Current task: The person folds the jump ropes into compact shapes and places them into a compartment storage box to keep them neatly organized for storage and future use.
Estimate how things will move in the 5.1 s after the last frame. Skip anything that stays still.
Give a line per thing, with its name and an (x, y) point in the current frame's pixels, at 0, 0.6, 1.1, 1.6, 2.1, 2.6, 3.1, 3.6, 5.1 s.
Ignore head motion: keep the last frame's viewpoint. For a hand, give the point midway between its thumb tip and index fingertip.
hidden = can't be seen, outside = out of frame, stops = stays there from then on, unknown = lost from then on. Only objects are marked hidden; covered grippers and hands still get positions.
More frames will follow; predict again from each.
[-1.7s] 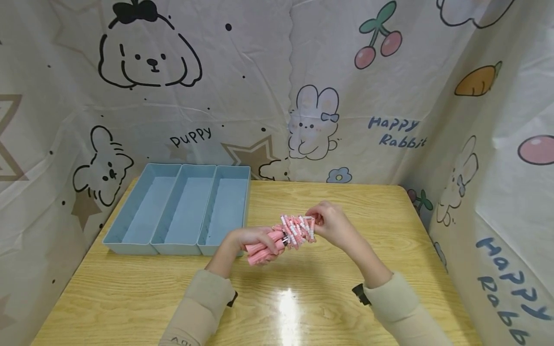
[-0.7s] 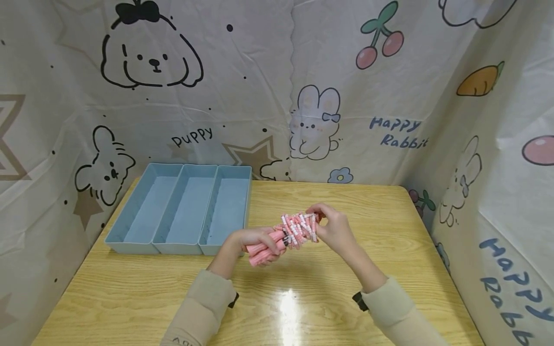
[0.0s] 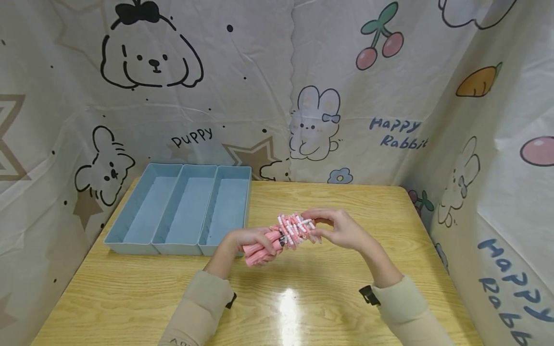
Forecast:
left hand: (276, 251) (281, 253) (278, 255) (277, 261) (277, 262) (277, 258) (276, 258) (277, 259) (271, 258)
right hand: (305, 223) (306, 215) (308, 213) (313, 210) (323, 206) (313, 206) (311, 223) (309, 225) (305, 229)

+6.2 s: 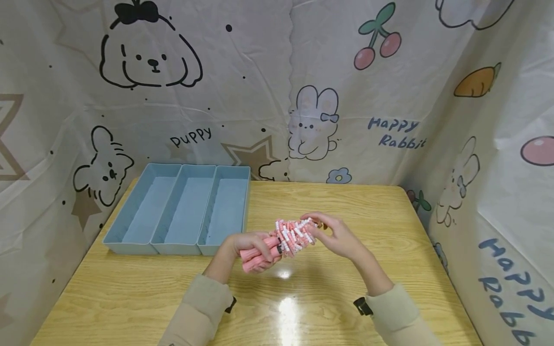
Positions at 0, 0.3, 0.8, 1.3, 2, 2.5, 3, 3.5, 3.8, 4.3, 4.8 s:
pink and white beaded jump rope: (280, 242) (278, 242) (276, 239) (263, 231) (222, 213) (198, 210) (189, 208) (186, 206) (187, 206) (189, 209) (191, 211)
left hand: (272, 257) (272, 256) (272, 254) (263, 245) (228, 228) (206, 223) (197, 221) (195, 216) (196, 216) (197, 217) (199, 220)
right hand: (303, 223) (302, 221) (304, 209) (308, 203) (276, 208) (258, 214) (246, 217) (242, 219) (242, 220) (244, 223) (244, 225)

